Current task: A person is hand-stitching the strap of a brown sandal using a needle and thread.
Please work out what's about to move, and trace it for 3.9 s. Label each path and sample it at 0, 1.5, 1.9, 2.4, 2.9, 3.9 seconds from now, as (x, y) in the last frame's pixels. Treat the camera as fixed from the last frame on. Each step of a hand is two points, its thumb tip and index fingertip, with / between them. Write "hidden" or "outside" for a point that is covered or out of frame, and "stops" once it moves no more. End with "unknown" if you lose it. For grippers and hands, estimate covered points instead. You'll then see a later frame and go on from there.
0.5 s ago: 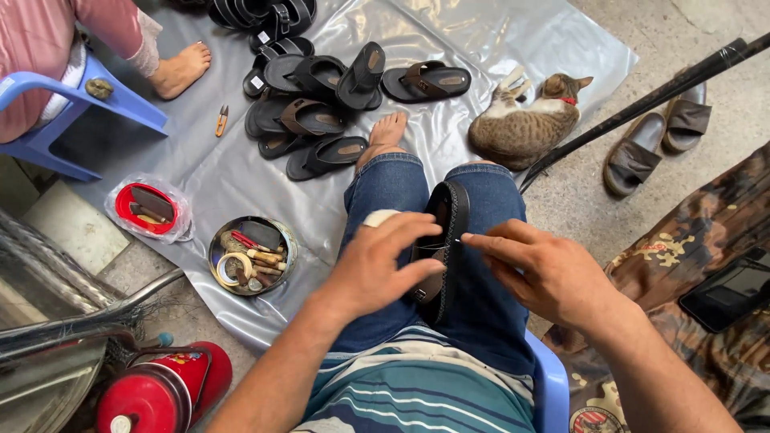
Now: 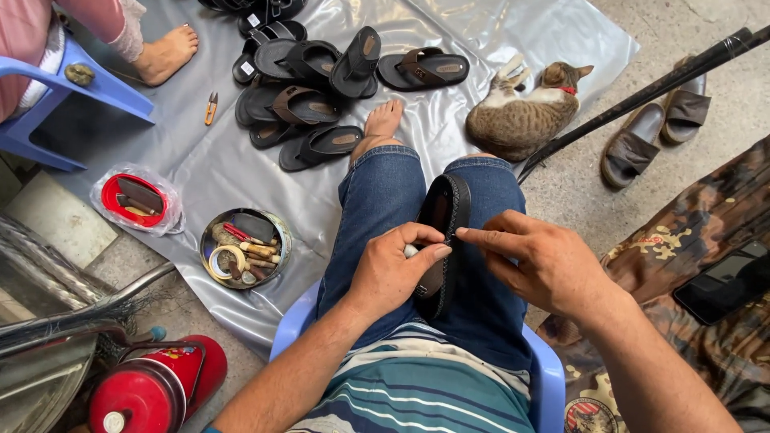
left hand: (446, 248)/(443, 238) (459, 243)/(457, 232) (415, 252)/(416, 250) (439, 238)/(443, 212) (442, 244)/(453, 207) (455, 254)/(448, 208)
right hand: (488, 254)/(460, 236) (482, 246)/(469, 235) (484, 251)/(467, 237) (480, 248)/(467, 232) (478, 250)/(461, 232) (492, 246)/(488, 209)

